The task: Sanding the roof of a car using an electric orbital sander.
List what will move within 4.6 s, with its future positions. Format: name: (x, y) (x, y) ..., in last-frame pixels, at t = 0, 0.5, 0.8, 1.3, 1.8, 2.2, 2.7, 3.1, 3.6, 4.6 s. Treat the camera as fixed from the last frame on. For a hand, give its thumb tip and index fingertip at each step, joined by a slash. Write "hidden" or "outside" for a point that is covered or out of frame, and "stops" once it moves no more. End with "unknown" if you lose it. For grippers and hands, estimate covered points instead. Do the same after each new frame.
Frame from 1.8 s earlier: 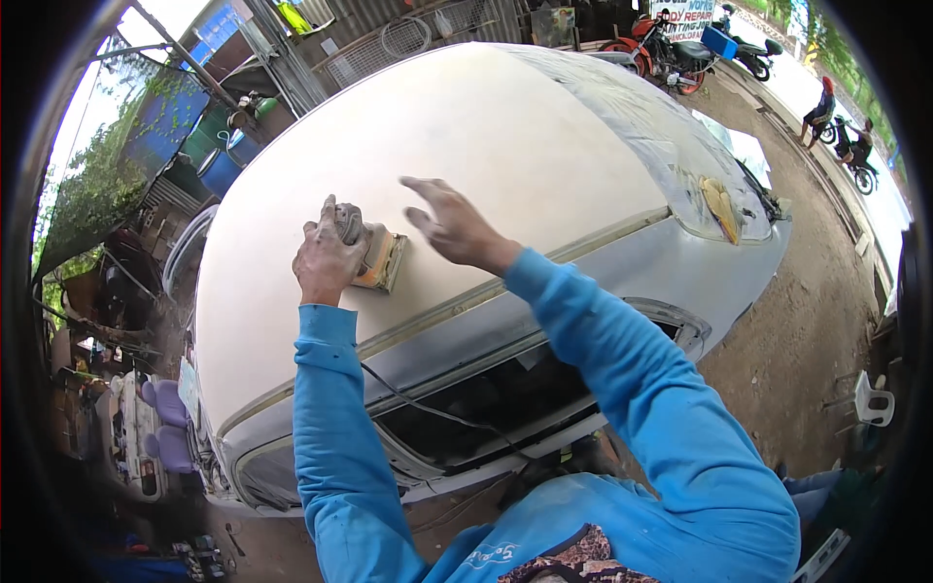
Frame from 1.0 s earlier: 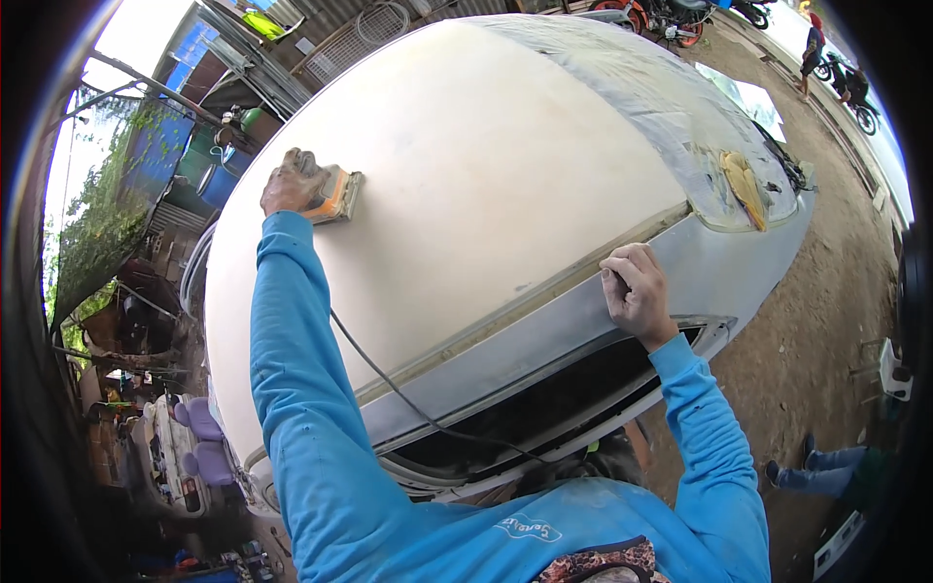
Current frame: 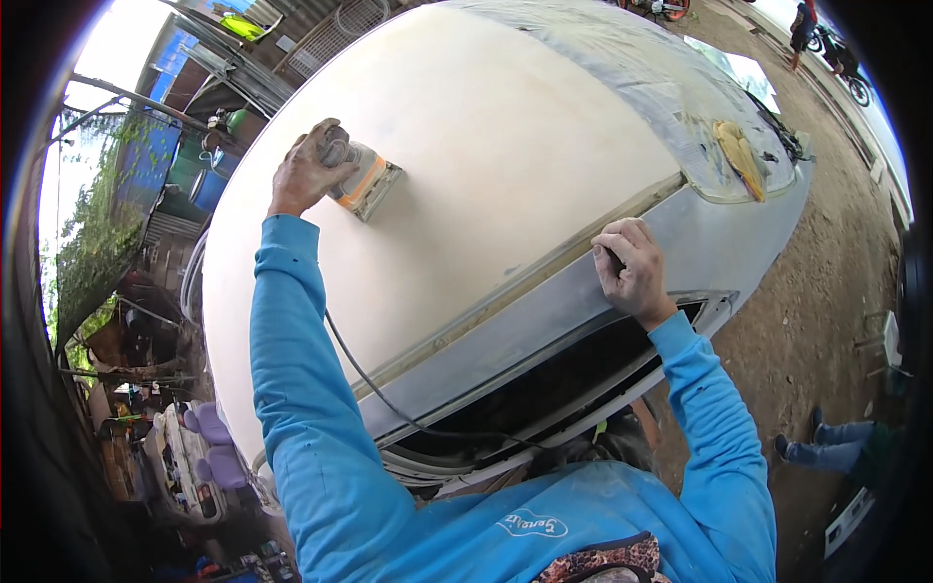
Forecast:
orange and grey corded orbital sander: (359, 173) (354, 216) (354, 234) (329, 212) (351, 215) (364, 174) (425, 158) (480, 164) (522, 154) (436, 211)
left hand: (348, 169)/(332, 123) (344, 220)/(332, 163) (341, 247)/(340, 184) (319, 221)/(314, 165) (336, 225)/(338, 167) (356, 179)/(357, 122) (416, 161)/(423, 99) (474, 161)/(488, 97) (520, 152)/(538, 83) (431, 212)/(429, 149)
right hand: (602, 246)/(601, 244) (601, 242)/(601, 240) (600, 244)/(599, 243) (598, 245)/(598, 244) (595, 247)/(596, 247) (592, 249)/(593, 249) (589, 251)/(592, 250) (588, 251)/(587, 248) (587, 256)/(586, 251) (612, 226)/(611, 225)

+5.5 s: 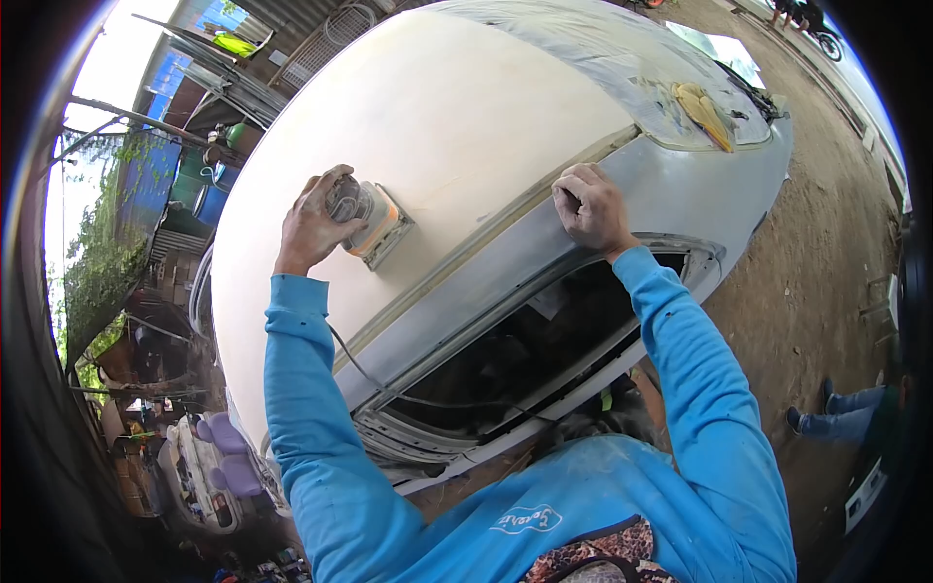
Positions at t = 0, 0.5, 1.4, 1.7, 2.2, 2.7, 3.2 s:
orange and grey corded orbital sander: (369, 219) (418, 174) (482, 131) (517, 108) (521, 84) (447, 127) (350, 207)
left hand: (359, 227)/(349, 172) (408, 181)/(406, 121) (475, 131)/(482, 74) (514, 101)/(518, 48) (523, 79)/(522, 29) (444, 129)/(443, 74) (342, 213)/(330, 160)
right hand: (561, 188)/(562, 189) (553, 194)/(552, 195) (541, 205)/(540, 198) (539, 205)/(540, 203) (537, 207)/(541, 206) (542, 205)/(540, 200) (547, 195)/(545, 193)

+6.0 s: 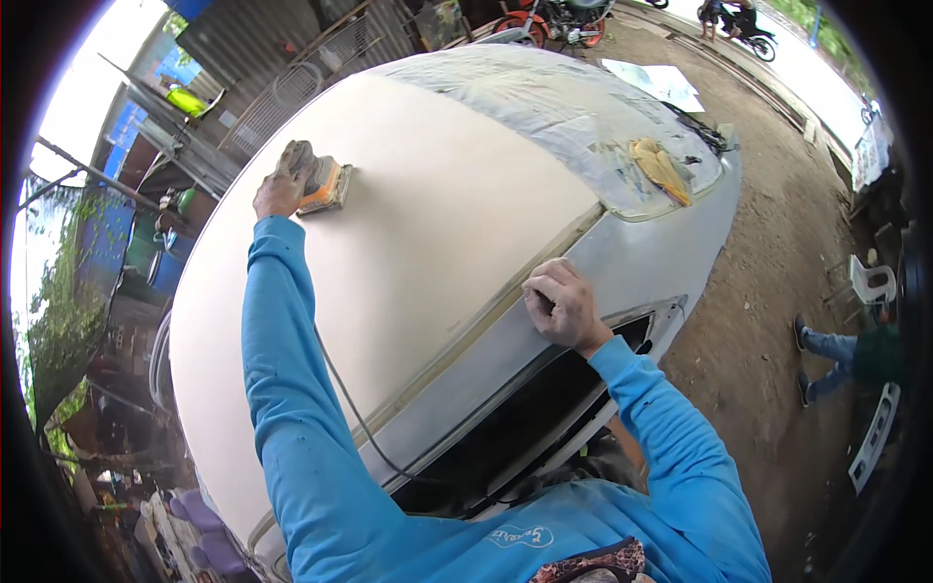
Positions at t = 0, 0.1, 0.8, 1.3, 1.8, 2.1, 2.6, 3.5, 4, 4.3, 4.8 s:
orange and grey corded orbital sander: (318, 181) (334, 163) (351, 164) (254, 284) (311, 288) (398, 266) (432, 127) (389, 130) (375, 146) (376, 140) (391, 138)
left hand: (307, 167)/(288, 146) (322, 151)/(307, 127) (335, 138)/(325, 116) (245, 249)/(231, 249) (232, 305)/(229, 282) (283, 394)/(273, 376) (278, 409)/(266, 399) (283, 416)/(269, 403) stops
right hand: (531, 290)/(532, 288) (527, 295)/(528, 293) (523, 299)/(523, 293) (533, 286)/(532, 284) (382, 272)/(383, 218) (368, 257)/(374, 208) (405, 98)/(412, 94) (367, 99)/(379, 99) (347, 122)/(360, 109) (350, 116)/(359, 104) (355, 104)/(378, 98)

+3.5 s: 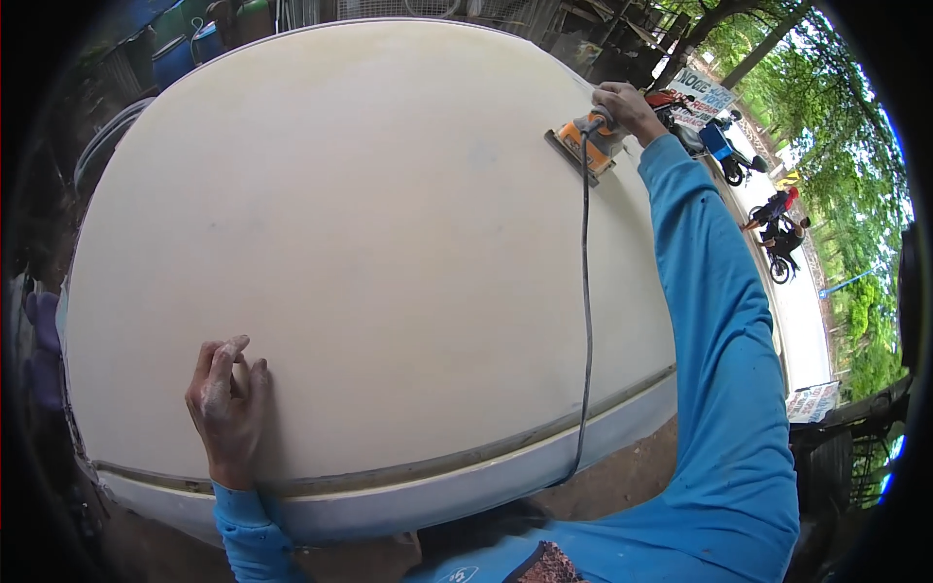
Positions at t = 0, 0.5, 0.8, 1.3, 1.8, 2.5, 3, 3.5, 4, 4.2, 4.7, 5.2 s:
orange and grey corded orbital sander: (589, 143) (568, 143) (577, 141) (588, 152) (647, 190) (540, 126) (634, 178) (663, 213) (648, 193) (646, 190) (657, 190) (597, 163)
left hand: (251, 366)/(242, 339) (262, 365)/(250, 340) (262, 364)/(251, 338) (254, 368)/(246, 343) (256, 367)/(246, 339) (263, 368)/(254, 337) (257, 373)/(250, 342) (258, 370)/(254, 339) (302, 405)/(297, 373) (307, 407)/(304, 376) (305, 400)/(295, 365) (298, 394)/(292, 361)
right hand: (594, 98)/(594, 106) (562, 95)/(572, 95) (571, 94)/(581, 93) (586, 92)/(596, 105) (650, 132)/(648, 145) (539, 64)/(544, 75) (635, 126)/(639, 138) (673, 157)/(671, 170) (649, 137)/(648, 150) (650, 137)/(649, 152) (660, 137)/(654, 153) (596, 106)/(594, 109)

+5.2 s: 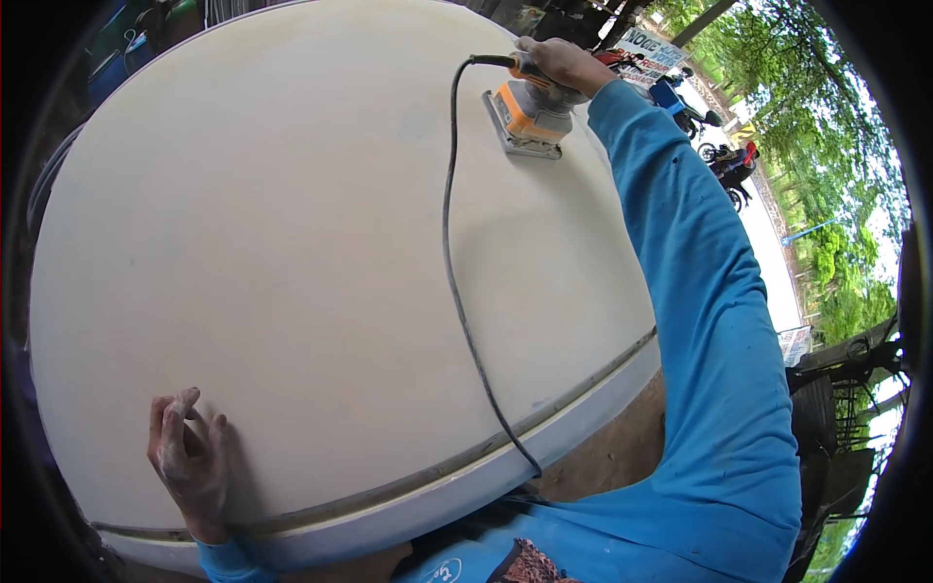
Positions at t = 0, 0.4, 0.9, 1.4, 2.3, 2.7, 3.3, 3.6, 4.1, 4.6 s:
orange and grey corded orbital sander: (531, 111) (472, 112) (485, 111) (517, 122) (594, 150) (586, 142) (609, 146) (592, 139) (570, 124) (585, 102)
left hand: (214, 423)/(193, 390) (214, 423)/(197, 390) (214, 423)/(195, 389) (171, 409)/(155, 380) (134, 418)/(114, 389) (157, 424)/(139, 391) (100, 416)/(76, 377) (144, 423)/(120, 387) (152, 439)/(123, 398) (153, 433)/(117, 384)
right hand: (525, 49)/(525, 53) (452, 40)/(462, 49) (465, 48)/(468, 51) (504, 57)/(514, 66) (595, 78)/(601, 95) (593, 76)/(594, 85) (609, 81)/(608, 78) (601, 83)/(589, 66) (569, 60)/(558, 41) outside/(562, 29)

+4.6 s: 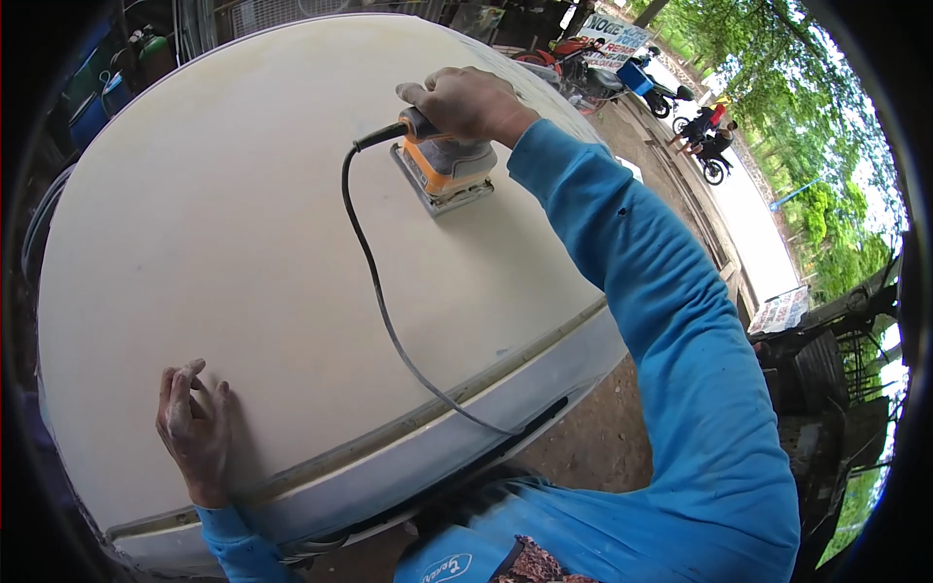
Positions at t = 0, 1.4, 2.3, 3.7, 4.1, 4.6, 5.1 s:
orange and grey corded orbital sander: (445, 162) (504, 182) (480, 221) (454, 188) (495, 289) (452, 198) (460, 319)
left hand: (214, 393)/(199, 363) (162, 410)/(147, 388) (248, 423)/(235, 404) (251, 427)/(240, 411) (255, 430)/(244, 412) (257, 428)/(244, 410) (343, 468)/(337, 467)
right hand: (402, 95)/(430, 106) (502, 136)/(499, 119) (448, 162)/(468, 165) (420, 141)/(438, 149) (474, 232)/(505, 244) (422, 147)/(441, 158) (416, 266)/(444, 253)

